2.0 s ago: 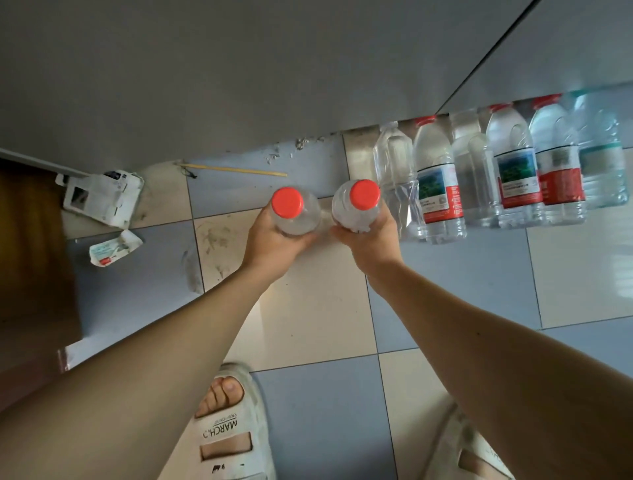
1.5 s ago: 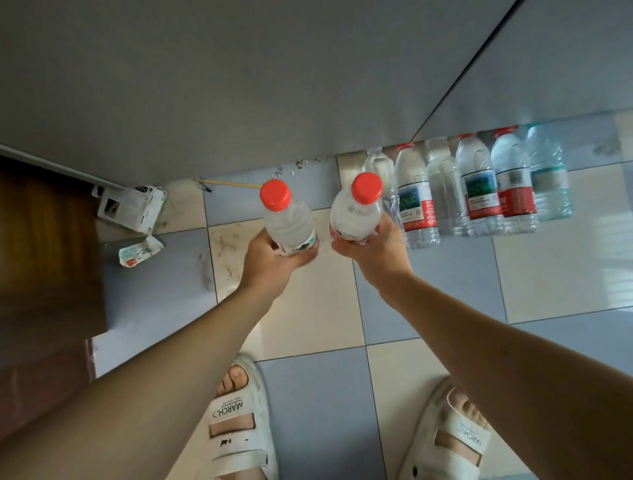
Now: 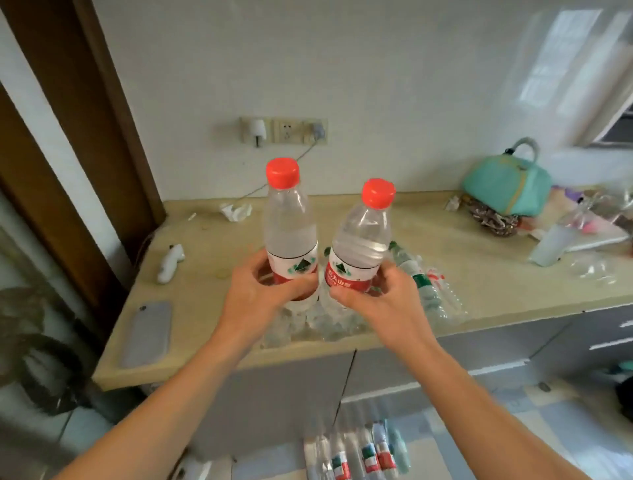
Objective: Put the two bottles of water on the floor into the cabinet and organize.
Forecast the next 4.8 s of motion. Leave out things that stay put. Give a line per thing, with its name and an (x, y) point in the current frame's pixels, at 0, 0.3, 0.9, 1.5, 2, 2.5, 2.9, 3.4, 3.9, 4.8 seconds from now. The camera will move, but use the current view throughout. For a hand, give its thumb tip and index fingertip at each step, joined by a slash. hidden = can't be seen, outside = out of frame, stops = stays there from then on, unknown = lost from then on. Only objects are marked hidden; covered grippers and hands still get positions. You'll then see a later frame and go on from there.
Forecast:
red-capped water bottle with red and white label: (291, 242) (196, 49) outside outside outside outside stops
shorter red-capped water bottle with red and white label: (357, 247) (302, 72) outside outside outside outside stops
left hand: (317, 281)/(301, 256) (231, 102)/(217, 81) outside outside outside outside outside outside outside outside
right hand: (331, 292)/(347, 265) (258, 116)/(283, 96) outside outside outside outside outside outside outside outside

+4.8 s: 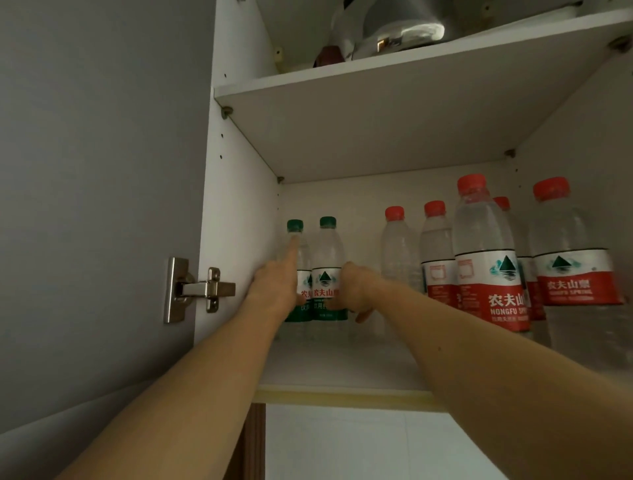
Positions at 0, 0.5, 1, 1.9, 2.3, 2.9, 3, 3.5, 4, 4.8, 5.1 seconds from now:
red-capped water bottle with red and white label: (490, 272) (490, 272) (490, 272) (490, 272) (490, 272) (490, 272) (490, 272) (490, 272) (490, 272) (473, 271) (411, 272)
red-capped clear bottle without label: (400, 262) (400, 262) (400, 262) (400, 262) (400, 262) (406, 275) (405, 274) (370, 279) (367, 280) (362, 264) (362, 264)
left hand: (301, 301)/(296, 238) (305, 298)/(293, 232) (304, 296)/(292, 235) (298, 305)/(292, 236) (317, 271)/(303, 239) (423, 265)/(381, 220) (419, 267)/(384, 223) (384, 276)/(351, 235) (376, 270)/(366, 235) (494, 276)/(458, 243) (434, 281)/(403, 250)
right hand: (326, 306)/(338, 289) (329, 315)/(328, 239) (330, 314)/(326, 241) (331, 296)/(332, 254) (441, 270)/(447, 206) (469, 314)/(531, 224) (470, 315)/(525, 228) (473, 315)/(513, 255) (474, 316)/(511, 261) (551, 296)/(596, 248) (520, 300)/(579, 213)

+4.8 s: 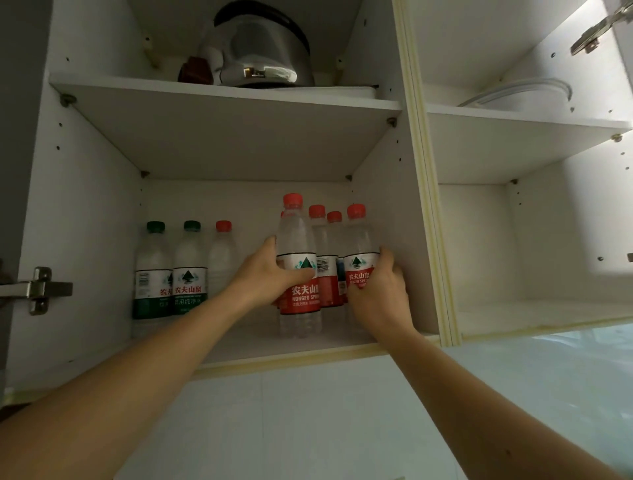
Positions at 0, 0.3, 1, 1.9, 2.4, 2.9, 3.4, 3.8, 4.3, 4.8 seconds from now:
red-capped water bottle with red and white label: (298, 267) (255, 269) (238, 269) (232, 274) (228, 273) (234, 267) stops
shorter red-capped water bottle with red and white label: (361, 265) (361, 265) (361, 265) (361, 265) (361, 265) (361, 265) (359, 265) (359, 267) (307, 269) (275, 270)
red-capped water bottle with red barcode label: (324, 267) (324, 267) (324, 267) (324, 267) (324, 267) (324, 267) (320, 266) (317, 267) (218, 267) (186, 268)
left hand: (314, 271)/(295, 246) (276, 276)/(257, 250) (266, 283)/(244, 220) (260, 291)/(254, 232) (259, 285)/(250, 231) (259, 270)/(257, 235) (338, 265)/(317, 241) (334, 278)/(319, 266) (236, 281)/(219, 262) (212, 293)/(164, 228)
right hand: (349, 284)/(375, 251) (330, 288)/(363, 229) (276, 279)/(265, 217) (283, 279)/(270, 230) (288, 269)/(271, 232) (278, 246)/(282, 231) (346, 279)/(361, 225) (345, 285)/(369, 230) (289, 299)/(321, 227) (259, 305)/(290, 228)

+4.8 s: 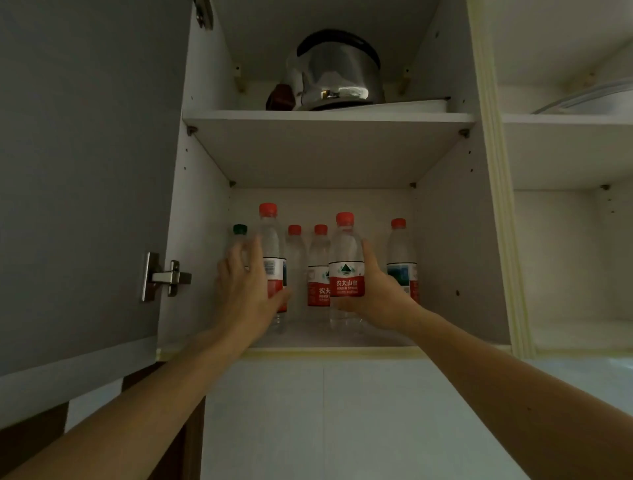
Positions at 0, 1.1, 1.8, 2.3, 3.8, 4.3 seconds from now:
shorter red-capped water bottle with red and white label: (346, 272) (348, 276) (374, 278) stops
red-capped water bottle with red barcode label: (272, 267) (267, 281) stops
left hand: (293, 290)/(257, 233) (369, 307)/(342, 235) (388, 305)/(371, 245) (378, 302)/(378, 245) (375, 291)/(376, 249) (320, 238)/(295, 196)
right hand: (331, 303)/(360, 235) (392, 286)/(402, 231) (393, 283)/(409, 231) (393, 299)/(406, 234) (409, 289)/(401, 247) (371, 306)/(375, 291)

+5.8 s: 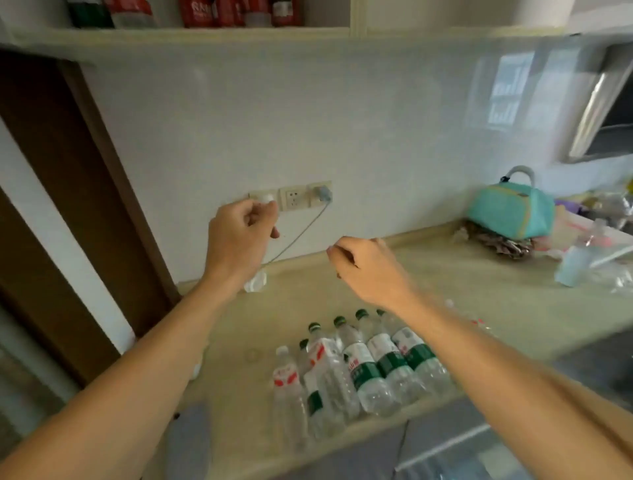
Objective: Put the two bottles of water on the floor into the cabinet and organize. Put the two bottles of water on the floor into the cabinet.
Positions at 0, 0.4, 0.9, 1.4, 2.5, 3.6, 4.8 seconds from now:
left hand: (272, 201)/(278, 221) (380, 403)/(376, 436) outside outside outside outside outside
right hand: (332, 247)/(343, 272) (434, 425)/(461, 459) outside outside outside outside outside

